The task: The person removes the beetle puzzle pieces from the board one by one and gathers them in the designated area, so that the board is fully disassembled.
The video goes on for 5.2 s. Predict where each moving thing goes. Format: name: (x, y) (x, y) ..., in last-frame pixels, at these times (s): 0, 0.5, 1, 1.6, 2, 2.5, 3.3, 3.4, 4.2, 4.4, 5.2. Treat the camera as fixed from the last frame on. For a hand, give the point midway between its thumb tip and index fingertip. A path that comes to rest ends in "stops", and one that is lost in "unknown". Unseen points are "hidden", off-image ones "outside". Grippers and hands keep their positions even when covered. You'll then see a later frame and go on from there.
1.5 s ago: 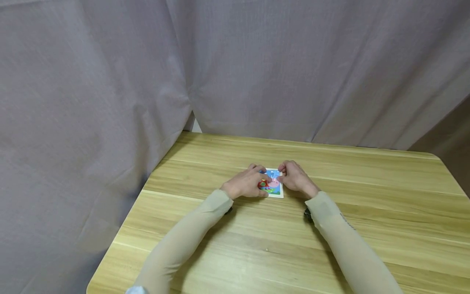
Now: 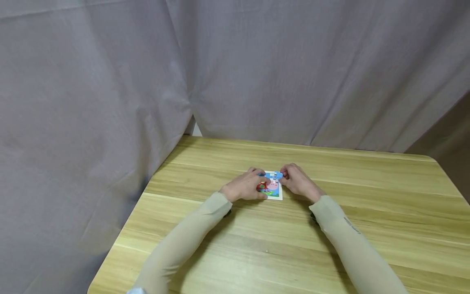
blue sky corner puzzle piece: (278, 176) (289, 175) (305, 176) (319, 176) (323, 176) stops
left hand: (276, 189) (269, 183) (267, 184) (267, 184) (267, 184) (267, 184) (267, 184) (267, 183) (267, 184) (268, 184) (270, 188)
right hand: (288, 176) (297, 175) (313, 176) (327, 176) (332, 176) (334, 177) (330, 175) (324, 177) (286, 183) stops

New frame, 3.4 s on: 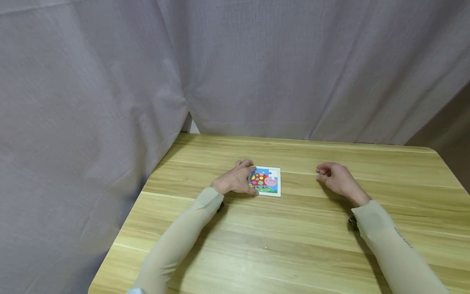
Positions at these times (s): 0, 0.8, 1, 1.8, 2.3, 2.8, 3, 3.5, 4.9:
pink beetle face puzzle piece: (272, 181) (272, 181) (272, 181) (272, 181) (272, 181) (273, 179) (272, 179) (272, 179) (316, 181)
right hand: (323, 172) (284, 179) (283, 179) (283, 180) (283, 181) (283, 180) (283, 180) (283, 178) (326, 182)

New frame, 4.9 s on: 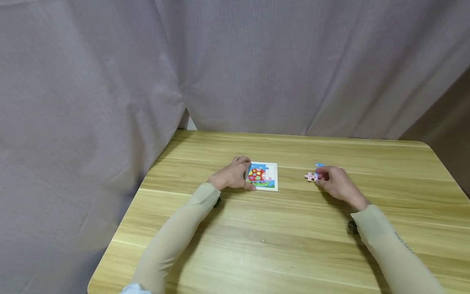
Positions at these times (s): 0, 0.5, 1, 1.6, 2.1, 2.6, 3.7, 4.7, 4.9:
pink beetle face puzzle piece: (312, 176) (321, 178) stops
right hand: (322, 177) (331, 178) (332, 179) (332, 179) (324, 179) (304, 180) (279, 184) stops

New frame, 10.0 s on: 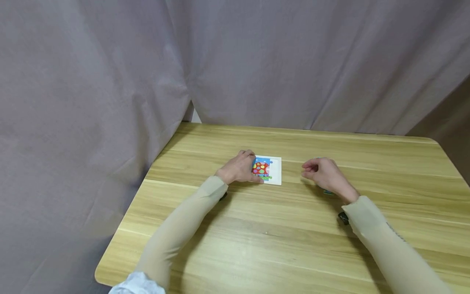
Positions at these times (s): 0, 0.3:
right hand: (309, 171) (291, 167)

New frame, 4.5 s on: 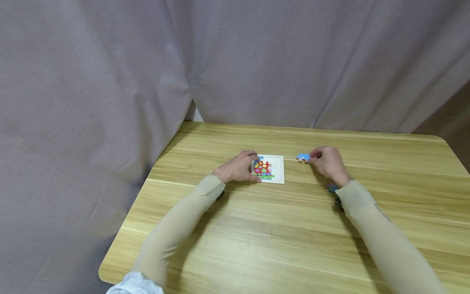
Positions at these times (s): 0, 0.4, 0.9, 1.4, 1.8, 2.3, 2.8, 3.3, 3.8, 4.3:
right hand: (315, 159) (319, 159) (319, 160) (317, 160) (300, 162) (279, 167) (277, 168) (278, 167) (277, 167) (285, 166)

